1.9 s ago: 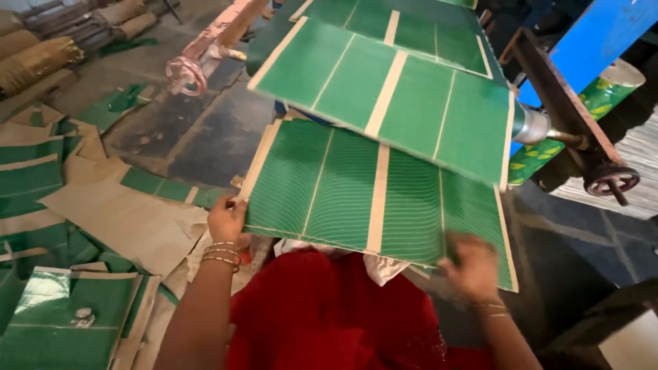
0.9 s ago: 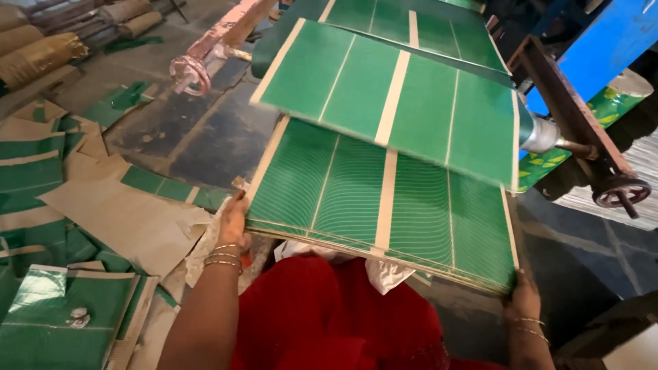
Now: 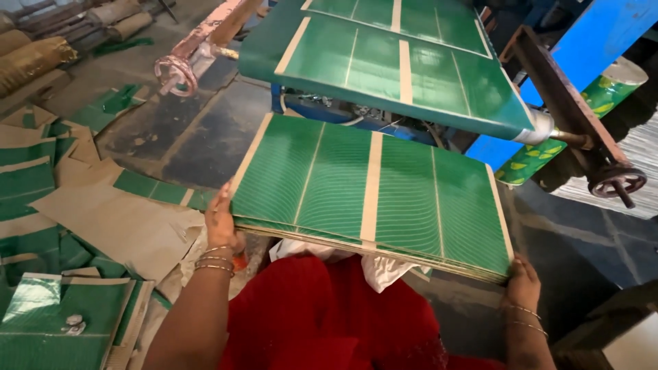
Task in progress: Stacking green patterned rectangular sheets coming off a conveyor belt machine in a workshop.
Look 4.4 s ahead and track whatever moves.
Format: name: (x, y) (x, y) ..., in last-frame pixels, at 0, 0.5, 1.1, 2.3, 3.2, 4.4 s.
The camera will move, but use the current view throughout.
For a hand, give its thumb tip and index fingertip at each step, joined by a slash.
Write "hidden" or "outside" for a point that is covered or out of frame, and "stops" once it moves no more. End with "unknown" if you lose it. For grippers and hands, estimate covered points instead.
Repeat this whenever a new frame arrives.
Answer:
stack of green patterned sheets: (371, 193) (380, 204) (379, 193) (376, 194) (376, 194) (380, 200)
right hand: (518, 261)/(515, 253) (529, 266)/(524, 265) (520, 259)/(517, 253) (530, 257)/(527, 254) (519, 257)/(518, 254) (521, 259)/(521, 252)

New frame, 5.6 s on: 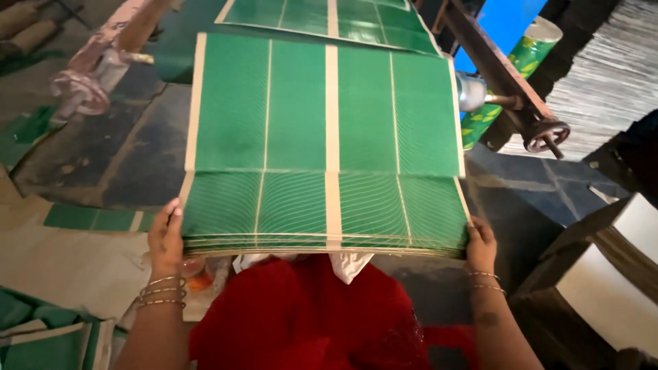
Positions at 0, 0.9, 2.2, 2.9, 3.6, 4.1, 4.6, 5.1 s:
stack of green patterned sheets: (331, 195) (330, 189) (328, 216) (331, 179) (328, 183) (332, 200) (327, 180) (330, 190)
left hand: (178, 211)/(177, 201) (167, 211)/(171, 210) (154, 213)/(133, 201) (168, 210)/(163, 202) (156, 212)/(149, 199) (167, 212)/(168, 205) (181, 213)/(171, 200) (181, 214)/(172, 202)
right hand: (470, 225)/(469, 219) (474, 229)/(474, 216) (480, 217)/(480, 211) (475, 218)/(476, 212) (482, 216)/(485, 210) (473, 219)/(474, 215) (477, 220)/(474, 214) (482, 220)/(481, 221)

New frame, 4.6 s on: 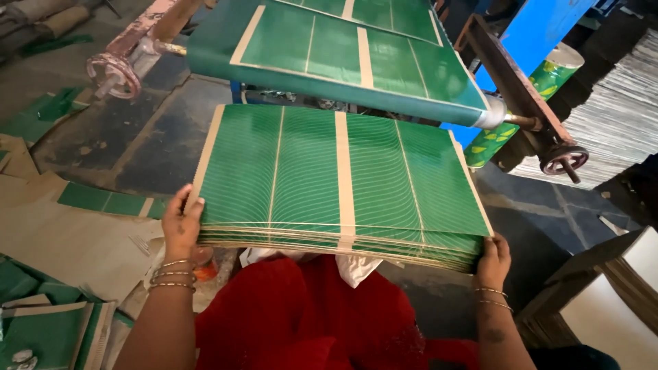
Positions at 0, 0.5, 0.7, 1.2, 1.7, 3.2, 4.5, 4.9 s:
stack of green patterned sheets: (344, 183) (345, 193) (345, 208) (346, 181) (345, 210) (344, 182) (344, 188) (347, 183)
left hand: (200, 200)/(191, 187) (199, 201)/(192, 188) (194, 198)/(185, 186) (191, 201)/(191, 187) (184, 197)/(173, 186) (199, 197)/(193, 182) (195, 197)/(191, 191) (180, 190)/(171, 179)
right hand: (489, 239)/(486, 233) (494, 240)/(493, 241) (490, 241)/(493, 234) (490, 239)/(486, 232) (491, 236)/(488, 235) (497, 236)/(494, 230) (490, 239)/(491, 228) (503, 235)/(495, 229)

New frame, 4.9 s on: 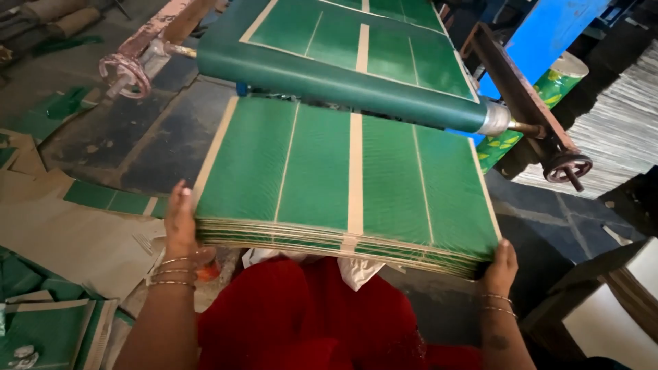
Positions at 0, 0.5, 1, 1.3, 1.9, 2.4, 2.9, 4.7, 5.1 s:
stack of green patterned sheets: (355, 185) (397, 185) (441, 231) outside outside outside outside hidden hidden
stack of green patterned sheets: hidden (367, 75) (365, 145) (376, 181) (360, 199) (364, 195) (353, 223) (341, 169) (331, 177)
left hand: (187, 188)/(178, 177) (232, 197)/(237, 200) (218, 183)/(201, 179) (228, 191)/(231, 179) (213, 190)/(221, 188) (226, 203)/(224, 194) (211, 199)/(207, 203) unknown
right hand: (507, 241)/(499, 235) (523, 257)/(512, 258) (560, 290)/(560, 286) (579, 278)/(576, 280) (499, 240)/(502, 229) (516, 235)/(510, 235) (489, 277)/(481, 273) (489, 262)/(485, 255) (480, 261)/(478, 256)

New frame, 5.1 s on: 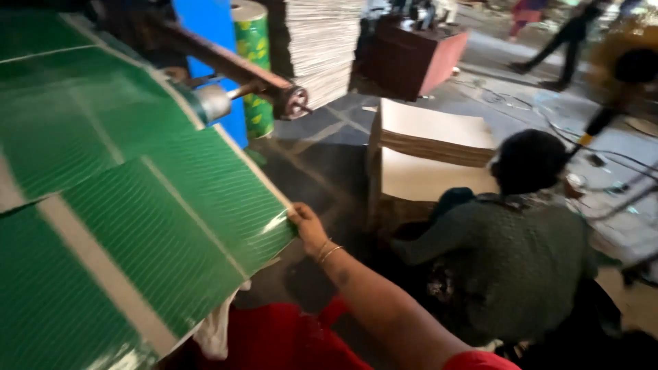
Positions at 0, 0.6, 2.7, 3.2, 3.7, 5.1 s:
stack of green patterned sheets: (98, 262) (131, 268) (120, 308) (125, 265) (145, 271) (150, 293)
right hand: (289, 212)/(286, 208) (294, 204)/(290, 200) (261, 294)/(256, 255) (254, 279)/(228, 238) (282, 223)/(291, 208) (291, 194)/(297, 193)

